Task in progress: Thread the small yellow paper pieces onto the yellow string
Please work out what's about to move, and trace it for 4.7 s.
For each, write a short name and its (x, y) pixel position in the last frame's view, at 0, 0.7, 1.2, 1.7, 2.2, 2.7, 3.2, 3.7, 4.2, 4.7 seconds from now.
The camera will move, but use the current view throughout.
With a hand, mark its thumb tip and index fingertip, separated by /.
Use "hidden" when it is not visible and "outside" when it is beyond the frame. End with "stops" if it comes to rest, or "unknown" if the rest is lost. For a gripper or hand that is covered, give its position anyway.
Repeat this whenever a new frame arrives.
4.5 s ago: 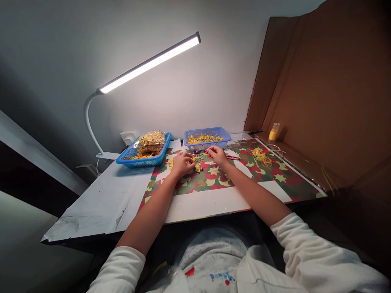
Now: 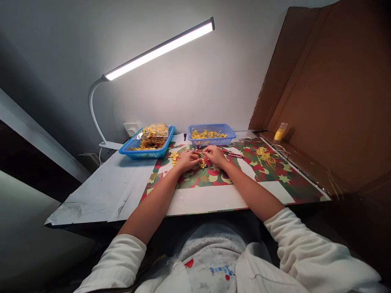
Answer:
left hand: (201, 160)/(201, 163) (203, 157)/(203, 158) (202, 154)/(201, 159) (202, 153)/(203, 158) (202, 152)/(200, 160) (200, 151)/(199, 158) (202, 161)/(203, 162) stops
right hand: (203, 152)/(203, 155) (202, 153)/(200, 155) (201, 157)/(203, 159) (199, 158)/(198, 161) (200, 160)/(204, 164) (202, 162)/(205, 166) stops

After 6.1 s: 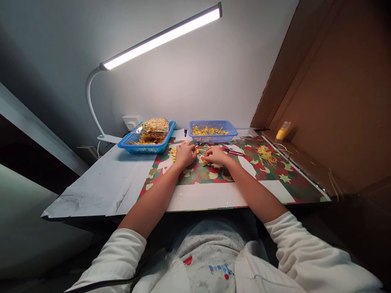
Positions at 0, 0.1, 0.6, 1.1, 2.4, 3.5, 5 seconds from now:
yellow string with threaded yellow paper pieces: (204, 160) (204, 159) (202, 154) (201, 150) (198, 146) (202, 148) (203, 150)
left hand: (196, 150)/(196, 154) (195, 150)/(196, 154) (195, 149)/(195, 154) (200, 144)/(199, 147) (196, 144)/(195, 146) (199, 148)/(198, 150) (204, 152)/(199, 153)
right hand: (205, 159)/(207, 162) (205, 158)/(207, 162) (207, 153)/(206, 156) (204, 147)/(202, 151) (208, 142)/(208, 141) (208, 150)/(204, 149) (206, 150)/(206, 152)

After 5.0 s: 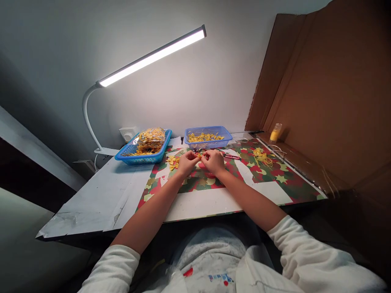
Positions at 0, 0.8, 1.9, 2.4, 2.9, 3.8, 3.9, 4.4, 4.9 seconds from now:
small red-handled snips: (232, 156) (232, 156) (232, 156) (232, 156) (232, 156) (224, 144) (213, 145) (212, 156) (212, 156)
left hand: (200, 158)/(196, 160) (201, 160)/(198, 161) (199, 157)/(198, 161) (201, 156)/(195, 162) (201, 158)/(199, 156) (201, 156)/(202, 154) stops
right hand: (203, 156)/(202, 158) (203, 158)/(204, 161) (203, 157)/(206, 160) (205, 155)/(207, 159) (205, 158)/(206, 162) (222, 147)/(223, 148) (213, 147)/(215, 149) (207, 158)/(212, 162) (207, 157)/(213, 164)

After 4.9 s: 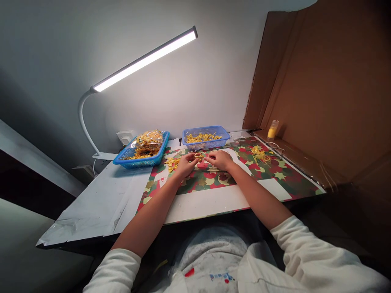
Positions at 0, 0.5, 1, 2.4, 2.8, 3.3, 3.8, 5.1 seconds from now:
small red-handled snips: (210, 156) (211, 152) (212, 153) (226, 159) (226, 159) (226, 159) (219, 153) (206, 155)
right hand: (205, 157)/(211, 164) (209, 150)/(212, 156) (208, 156)/(210, 154) (205, 152)/(209, 156) (205, 163)/(207, 165) (204, 164)/(208, 165) (215, 155)/(218, 154) (203, 158)/(205, 162)

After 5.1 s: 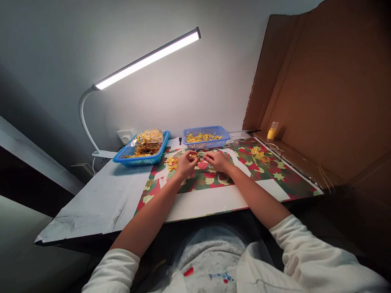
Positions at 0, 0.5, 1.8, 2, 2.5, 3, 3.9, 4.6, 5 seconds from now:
small red-handled snips: (206, 155) (206, 154) (208, 155) (207, 155) (206, 156) (208, 157) (223, 148) (225, 151) (226, 152)
left hand: (201, 159)/(198, 156) (202, 160)/(199, 156) (200, 159)/(198, 156) (202, 161)/(199, 156) (202, 162)/(199, 157) (202, 163)/(199, 158) (200, 162)/(197, 158) (199, 149)/(201, 146) (182, 161)/(185, 159)
right hand: (203, 158)/(205, 162) (204, 158)/(205, 162) (207, 159)/(210, 158) (206, 160)/(208, 157) (206, 160)/(207, 158) (205, 160)/(207, 162) (221, 149)/(225, 148) (225, 154)/(227, 155) (227, 154)/(228, 154)

